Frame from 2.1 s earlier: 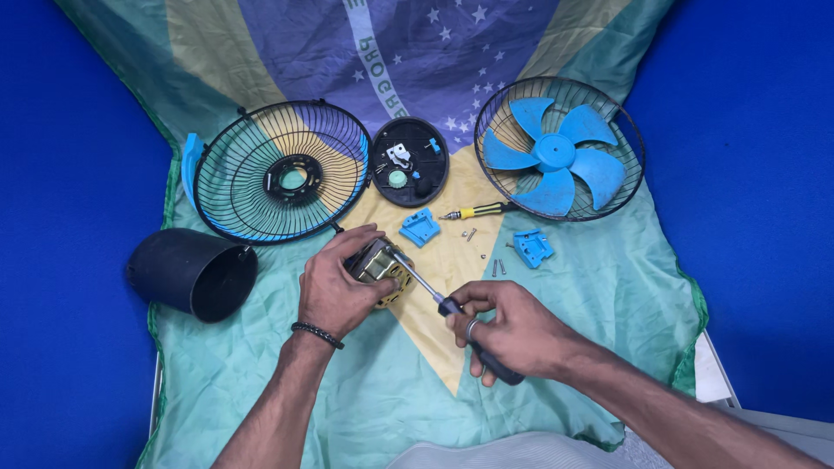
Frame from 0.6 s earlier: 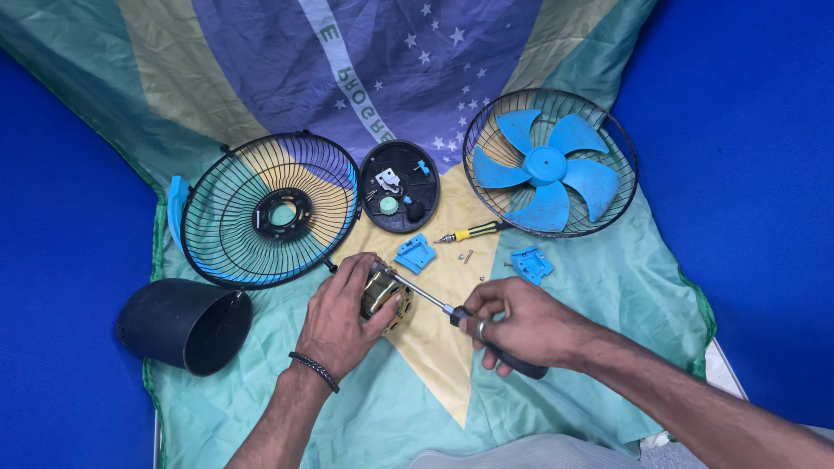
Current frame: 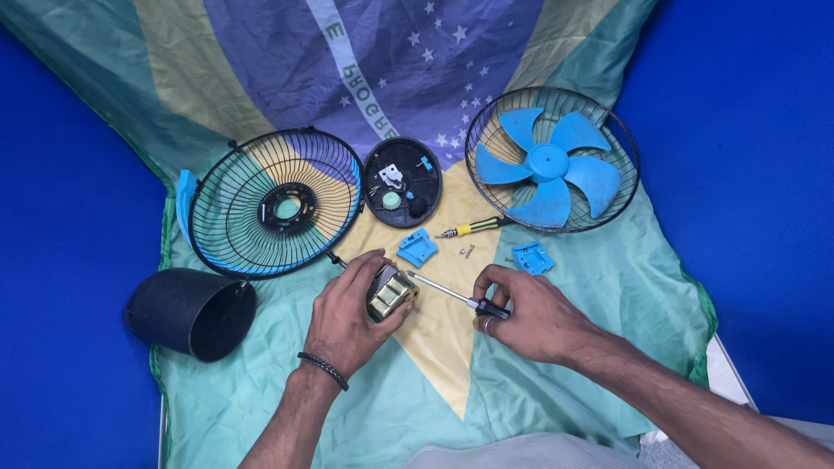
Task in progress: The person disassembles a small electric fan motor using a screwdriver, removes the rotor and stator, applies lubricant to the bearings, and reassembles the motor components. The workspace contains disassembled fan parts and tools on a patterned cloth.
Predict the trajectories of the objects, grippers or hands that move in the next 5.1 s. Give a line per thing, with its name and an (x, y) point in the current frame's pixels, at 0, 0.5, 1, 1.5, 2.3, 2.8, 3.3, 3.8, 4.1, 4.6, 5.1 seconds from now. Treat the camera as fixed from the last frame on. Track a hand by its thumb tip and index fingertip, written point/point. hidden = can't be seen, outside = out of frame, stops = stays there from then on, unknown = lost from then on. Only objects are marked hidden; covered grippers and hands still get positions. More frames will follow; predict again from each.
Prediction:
black-handled screwdriver: (485, 307) (460, 303) (423, 295) (425, 305) (481, 315) (526, 278) (523, 274) (494, 311) (461, 323) (430, 349) (421, 353)
brass-coloured rear motor cover: (396, 298) (393, 306) (401, 334) (397, 333) (414, 317) (405, 333) (405, 333) (412, 318) (395, 315) (365, 313) (361, 318)
silver front motor cover: (377, 280) (373, 289) hidden hidden hidden (381, 309) (381, 309) (364, 305) (353, 303) (336, 299) (328, 294)
stator with copper windings: (384, 287) (382, 296) (391, 321) (392, 316) (406, 302) (396, 321) (396, 321) (388, 308) (382, 300) (346, 303) (338, 298)
small motor screw: hidden hidden hidden hidden (453, 314) (491, 290) (486, 283) (481, 275) stops
left hand: (404, 310)/(384, 260) (407, 307)/(384, 276) (385, 302)/(394, 295) (396, 292)/(394, 284) (407, 287)/(408, 275) (474, 291)/(472, 289) (463, 292)/(455, 273) (397, 327)/(391, 301) (398, 333)/(373, 279) (371, 325)/(345, 279) (367, 319)/(348, 275)
right hand: (479, 327)/(483, 306) (440, 307)/(436, 303) (412, 306)/(419, 306) (414, 313)/(419, 317) (467, 323)/(469, 329) (498, 295)/(504, 287) (503, 297)/(501, 286) (480, 324)/(473, 309) (462, 328)/(457, 312) (448, 353)/(436, 326) (428, 346)/(414, 331)

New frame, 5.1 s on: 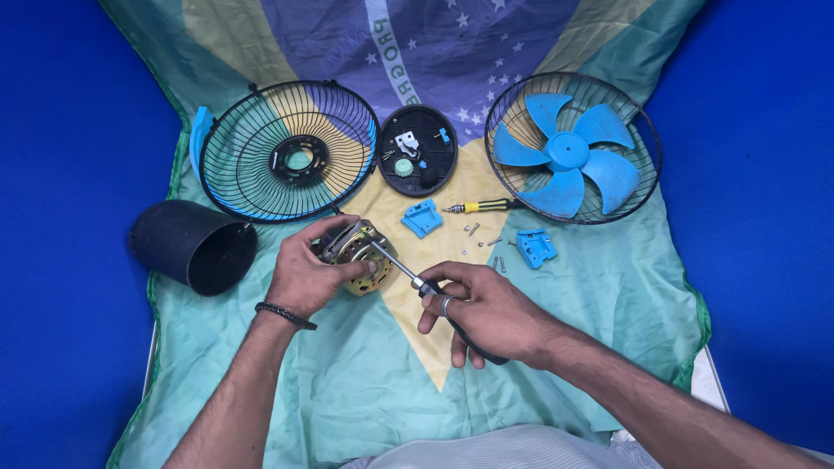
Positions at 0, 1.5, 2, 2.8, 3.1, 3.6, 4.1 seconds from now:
black-handled screwdriver: (431, 290) (477, 279) (463, 293) stops
brass-coloured rear motor cover: (369, 266) (323, 286) (337, 292) (323, 286) (285, 291) (381, 274) (364, 305)
silver front motor cover: (338, 241) hidden hidden hidden hidden (307, 287) (299, 280)
stator with copper windings: (348, 245) hidden hidden hidden (316, 251) (299, 273) (291, 267)
left hand: (373, 271)/(360, 225) (334, 266)/(346, 252) (358, 258)/(364, 247) (300, 237)/(353, 235) (316, 244)/(335, 225) (268, 241)/(296, 234) (248, 241)/(290, 228)
right hand: (432, 301)/(419, 287) (484, 295)/(482, 262) (367, 340)/(366, 239) (342, 324)/(361, 223) (321, 317)/(345, 206) (383, 261)/(412, 270) (400, 328)/(386, 257)

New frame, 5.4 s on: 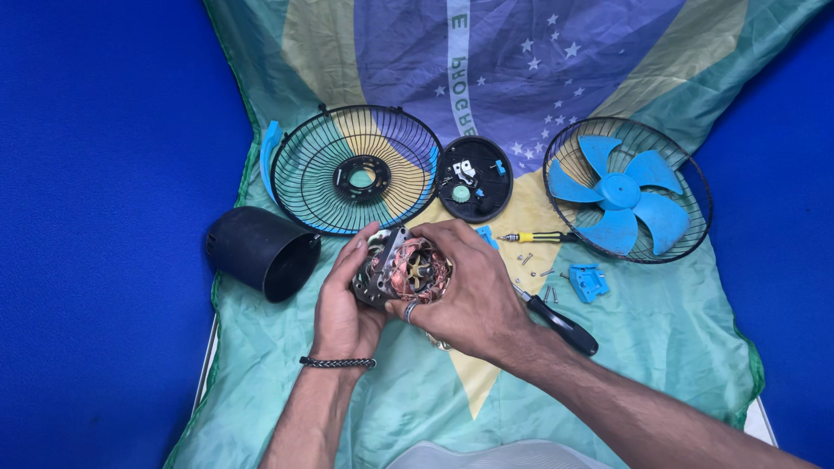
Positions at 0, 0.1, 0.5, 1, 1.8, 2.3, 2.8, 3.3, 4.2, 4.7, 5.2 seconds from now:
silver front motor cover: (370, 270) (364, 269) (349, 284) (361, 310) (346, 323) stops
stator with copper windings: (413, 268) (416, 267) (452, 263) (471, 264) (415, 263) (402, 249) (400, 249) (380, 254) (301, 270) (351, 294) (359, 288)
rotor with steel shaft: (420, 270) (422, 269) (431, 266) (452, 261) (401, 267) (420, 246) (405, 246) (394, 240) (452, 258) (456, 265) (446, 269)
yellow star-shaped plastic spacer: (418, 270) (423, 271) hidden hidden hidden (430, 244) (408, 246) (402, 239) (467, 258) (466, 260) hidden
left hand: (359, 245)/(377, 222) (346, 247)/(364, 231) (339, 258)/(345, 258) (380, 333)/(371, 286) (352, 265)/(390, 253) (359, 258)/(378, 256) (381, 248)/(400, 223) (363, 260)/(381, 233) (303, 252)/(294, 253) (390, 309)/(328, 251) (385, 289)/(353, 257)
right hand: (393, 312)/(413, 232) (396, 312)/(423, 232) (453, 258)/(446, 260) (479, 233)/(460, 264) (416, 277)/(418, 238) (394, 288)/(412, 212) (394, 299)/(393, 199) (383, 262)/(393, 211) (480, 259)/(474, 262) (484, 257)/(469, 253) (460, 273)/(452, 249)

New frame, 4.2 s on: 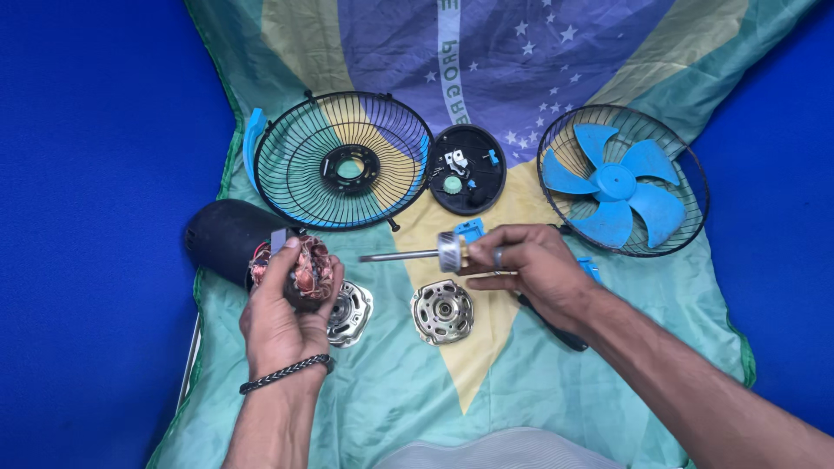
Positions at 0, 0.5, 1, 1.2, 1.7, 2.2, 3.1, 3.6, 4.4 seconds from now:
stator with copper windings: (292, 267) (345, 292) (353, 285) (364, 283) (416, 266) (461, 253) (439, 295) (450, 314) (486, 339)
rotor with steel shaft: (450, 251) (454, 258) (443, 262) (441, 260) hidden hidden hidden (409, 246) (409, 246)
left hand: (293, 248)/(285, 249) (385, 306)/(320, 247) (380, 286)/(347, 252) (357, 264)/(364, 257) (389, 236)/(414, 236) (408, 263)/(403, 199) (432, 307)/(414, 268) (441, 297)/(456, 302) (437, 337)/(430, 301)
right hand: (478, 253)/(472, 255) (483, 249)/(467, 244) (458, 265)/(450, 241) (455, 282)/(451, 249) (450, 265)/(442, 244) (473, 325)/(475, 215) (460, 332)/(444, 273) (439, 346)/(457, 295) (488, 374)/(498, 322)

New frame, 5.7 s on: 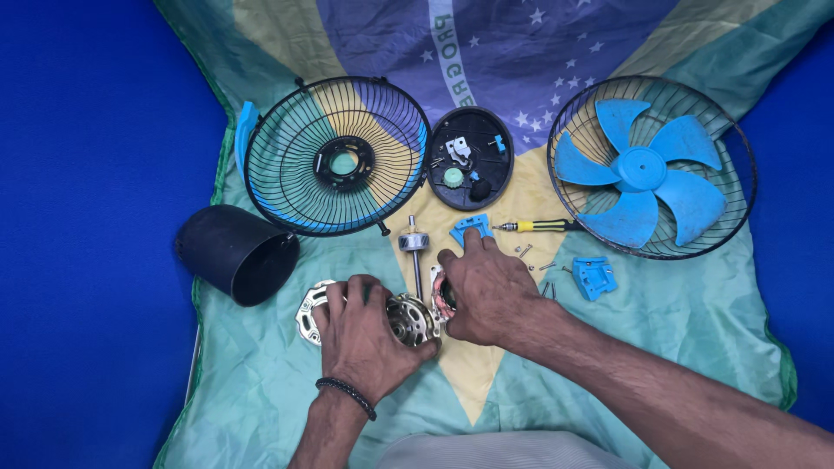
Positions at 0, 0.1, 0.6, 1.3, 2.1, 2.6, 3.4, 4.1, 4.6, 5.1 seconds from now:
brass-coloured rear motor cover: (409, 320) (408, 325) (404, 339) (389, 343) (413, 314) (394, 316) (376, 355) (383, 371) stops
stator with copper windings: (451, 296) (449, 298) (459, 313) (463, 322) (479, 319) (485, 316) (474, 320) stops
rotor with steel shaft: (413, 242) (413, 242) (413, 242) (413, 242) (413, 242) (413, 242) (423, 229) (415, 250) (406, 280) (378, 289)
yellow star-shaped plastic spacer: hidden hidden hidden hidden hidden hidden hidden (423, 233) (425, 266) (449, 239)
left hand: (431, 350)/(386, 297) (428, 356)/(388, 302) (424, 359)/(390, 292) (358, 274)/(407, 275) (351, 291)/(385, 283) (372, 292)/(370, 290) (397, 309)/(365, 276) (439, 260)/(422, 223) (439, 294)/(420, 248) (378, 275)/(394, 271)
right hand: (459, 327)/(456, 268) (460, 333)/(456, 274) (469, 337)/(451, 275) (463, 336)/(459, 263) (470, 345)/(462, 278) (475, 343)/(466, 279) (412, 235)/(435, 208) (411, 256)/(436, 221) (436, 272)/(436, 261) (463, 240)/(444, 243)

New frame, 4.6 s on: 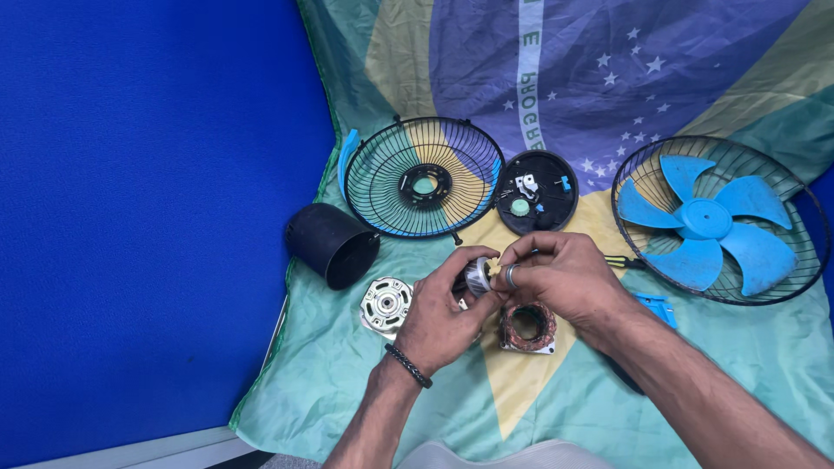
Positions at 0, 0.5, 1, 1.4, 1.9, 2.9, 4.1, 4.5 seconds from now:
rotor with steel shaft: (477, 275) (451, 284) (449, 285) (443, 282) (448, 283) (489, 262) (510, 195) (511, 190)
yellow star-shaped plastic spacer: (493, 271) (516, 251) (526, 241) (512, 252) (518, 268) (511, 237) (529, 186) (526, 176)
left hand: (504, 294)/(490, 255) (452, 273)/(464, 275) (437, 267)/(452, 268) (431, 270)/(460, 264) (440, 272)/(463, 265) (502, 249)/(503, 244) (535, 216)/(516, 164) (536, 207)/(517, 158)
right hand: (502, 276)/(502, 269) (528, 253)/(511, 255) (544, 253)/(523, 227) (527, 265)/(510, 243) (537, 271)/(507, 255) (523, 237)/(507, 219) (556, 170)/(533, 183) (552, 184)/(537, 190)

